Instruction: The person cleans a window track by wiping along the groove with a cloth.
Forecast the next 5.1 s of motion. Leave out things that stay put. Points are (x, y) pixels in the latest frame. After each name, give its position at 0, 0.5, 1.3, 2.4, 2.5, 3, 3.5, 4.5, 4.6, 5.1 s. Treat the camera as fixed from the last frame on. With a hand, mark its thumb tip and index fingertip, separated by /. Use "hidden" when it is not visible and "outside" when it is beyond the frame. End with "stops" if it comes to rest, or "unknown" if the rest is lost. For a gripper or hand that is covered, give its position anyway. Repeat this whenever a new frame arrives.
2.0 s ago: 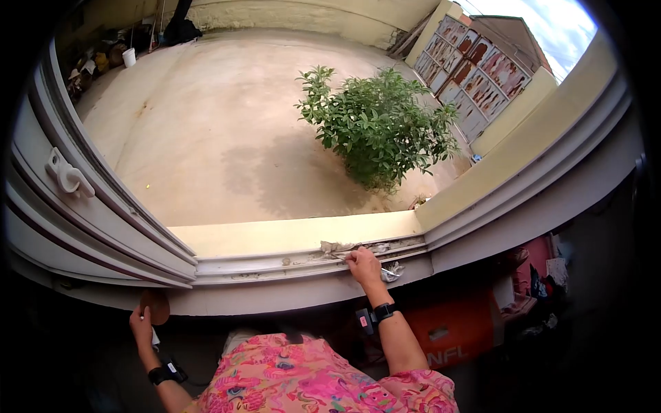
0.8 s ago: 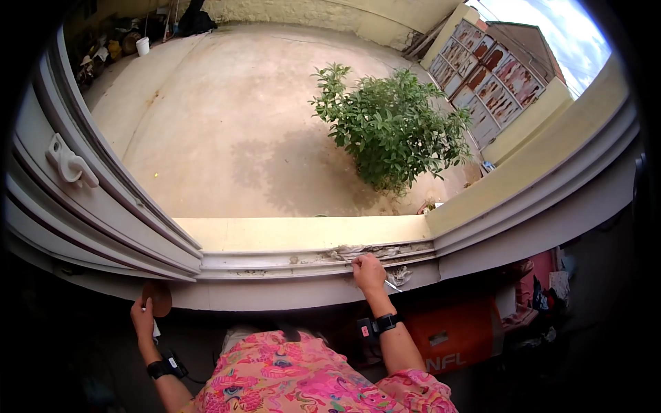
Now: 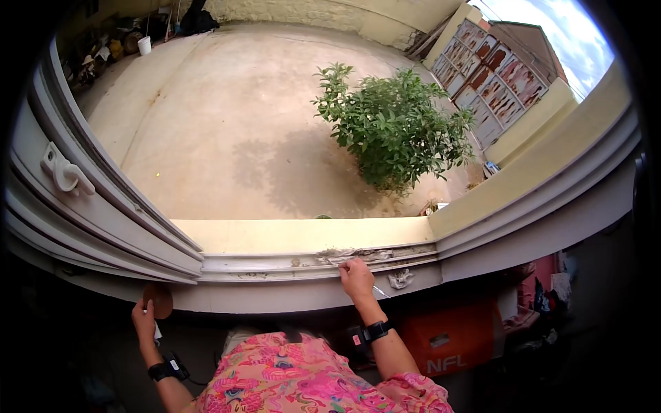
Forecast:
dirty gray cloth: (354, 255) (377, 254) (387, 252) (369, 254) (368, 254) (336, 257) (338, 256) (358, 255) (334, 257) (373, 253)
thin metal stick: (358, 277) (385, 270) (401, 273) (418, 268) (415, 271) (393, 272) (379, 268) (392, 258) (368, 260) (405, 257)
right hand: (343, 268)/(344, 267) (367, 262)/(369, 262) (389, 263)/(391, 264) (409, 261)/(408, 262) (406, 262)/(405, 263) (375, 264)/(376, 264) (362, 264)/(365, 264) (378, 261)/(383, 259) (355, 262)/(360, 261) (391, 256)/(396, 256)

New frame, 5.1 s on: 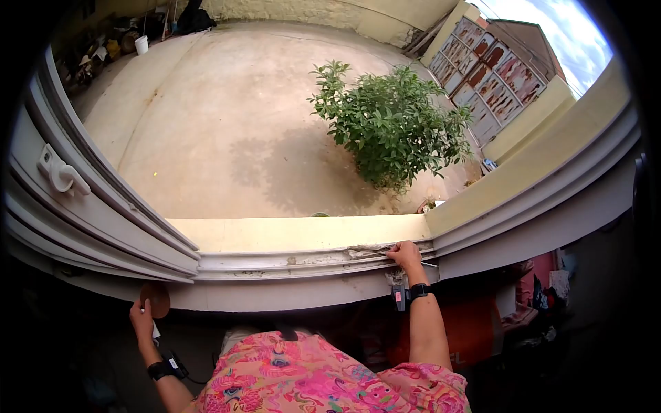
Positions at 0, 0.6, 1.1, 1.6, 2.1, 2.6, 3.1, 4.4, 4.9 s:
dirty gray cloth: (369, 251) (358, 252) (379, 250) (405, 250) (412, 247) (410, 248) (402, 247) stops
thin metal stick: (402, 255) (388, 266) (389, 273) (409, 269) (433, 276) (439, 268) (434, 268) (442, 265) (439, 265)
right hand: (387, 254)/(392, 254) (372, 259)/(377, 260) (383, 272)/(384, 269) (400, 262)/(402, 261) (425, 267)/(426, 267) (440, 259)/(438, 260) (433, 261)/(431, 262) (441, 256)/(438, 258) (439, 256)/(436, 259)

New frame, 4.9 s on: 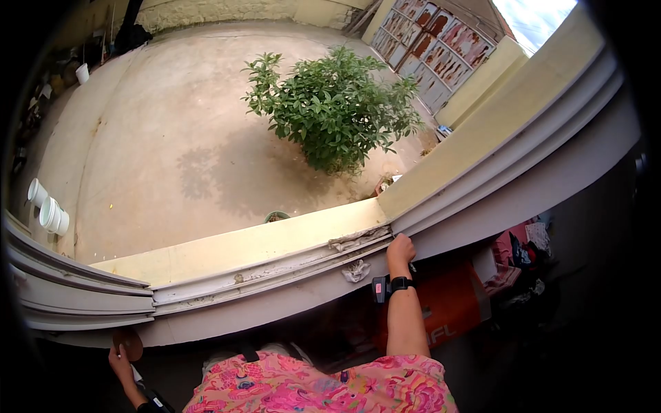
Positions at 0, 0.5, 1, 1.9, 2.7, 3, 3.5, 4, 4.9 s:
thin metal stick: (401, 250) (392, 255) (392, 246) (392, 246) (398, 247) (400, 234) (404, 236) (404, 243) (403, 234)
right hand: (399, 241)/(397, 244) (386, 245)/(385, 248) (389, 239)/(387, 243) (390, 238)/(388, 243) (395, 237)/(394, 242) (394, 229)/(395, 231) (400, 230)/(400, 233) (400, 238)/(399, 242) (399, 230)/(399, 232)

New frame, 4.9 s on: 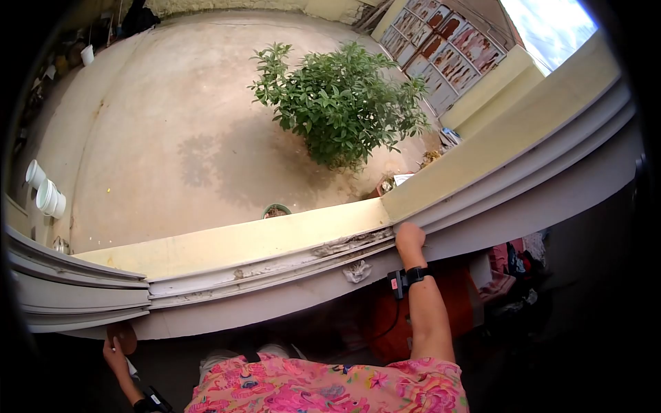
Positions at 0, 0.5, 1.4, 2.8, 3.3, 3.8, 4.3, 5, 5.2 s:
dirty gray cloth: (349, 244) (349, 244) (366, 238) (359, 240) (362, 239) (359, 240) (364, 239) (363, 240) (354, 243)
thin metal stick: (407, 237) (406, 244) (405, 250) (391, 260) (392, 251) (396, 254) (401, 241) (402, 233) (404, 231)
right hand: (403, 233)/(402, 235) (399, 240)/(399, 241) (403, 242)/(402, 245) (385, 251)/(386, 252) (390, 243)/(388, 245) (393, 243)/(393, 247) (399, 234)/(397, 237) (397, 232)/(397, 232) (395, 229)/(396, 231)

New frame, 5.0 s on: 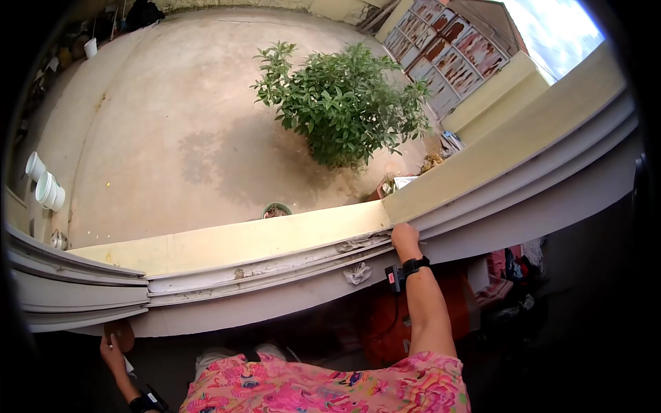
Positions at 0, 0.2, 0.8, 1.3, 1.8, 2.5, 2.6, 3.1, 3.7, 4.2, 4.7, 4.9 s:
dirty gray cloth: (364, 243) (354, 245) (354, 244) (360, 242) (351, 245) (345, 247) (345, 248) (357, 244) (328, 251) (344, 247) (351, 245) (354, 244)
thin metal stick: (403, 236) (404, 234) (404, 245) (403, 247) (397, 238) (405, 258) (400, 262) (398, 255) (368, 270) (380, 262) (392, 259) (395, 257)
right hand: (397, 235)/(397, 235) (396, 233)/(396, 235) (399, 241)/(398, 242) (400, 240)/(399, 243) (391, 234)/(392, 236) (397, 250)/(398, 251) (393, 253)/(393, 254) (396, 247)/(395, 249) (363, 260)/(364, 260) (377, 253)/(376, 254) (388, 251)/(388, 252) (394, 248)/(393, 248)

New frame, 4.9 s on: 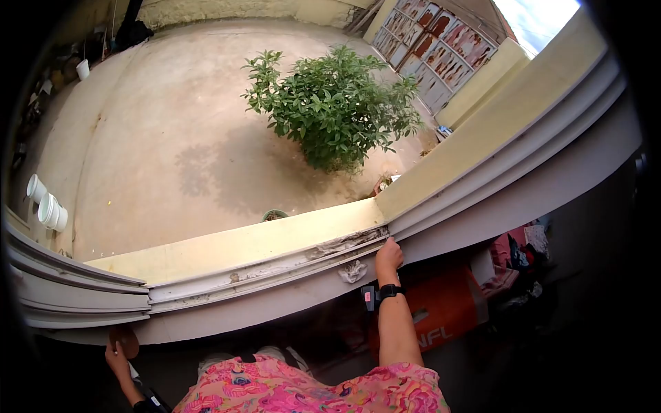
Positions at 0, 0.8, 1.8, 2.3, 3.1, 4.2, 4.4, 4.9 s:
thin metal stick: (390, 253) (389, 253) (402, 238) (395, 248) (400, 238) (399, 231) (403, 232) (398, 244)
right hand: (388, 244)/(388, 245) (386, 247)/(386, 246) (397, 232)/(398, 234) (392, 242)/(392, 242) (396, 232)/(397, 234) (393, 227)/(395, 227) (398, 228)/(400, 229) (389, 241)/(390, 240)

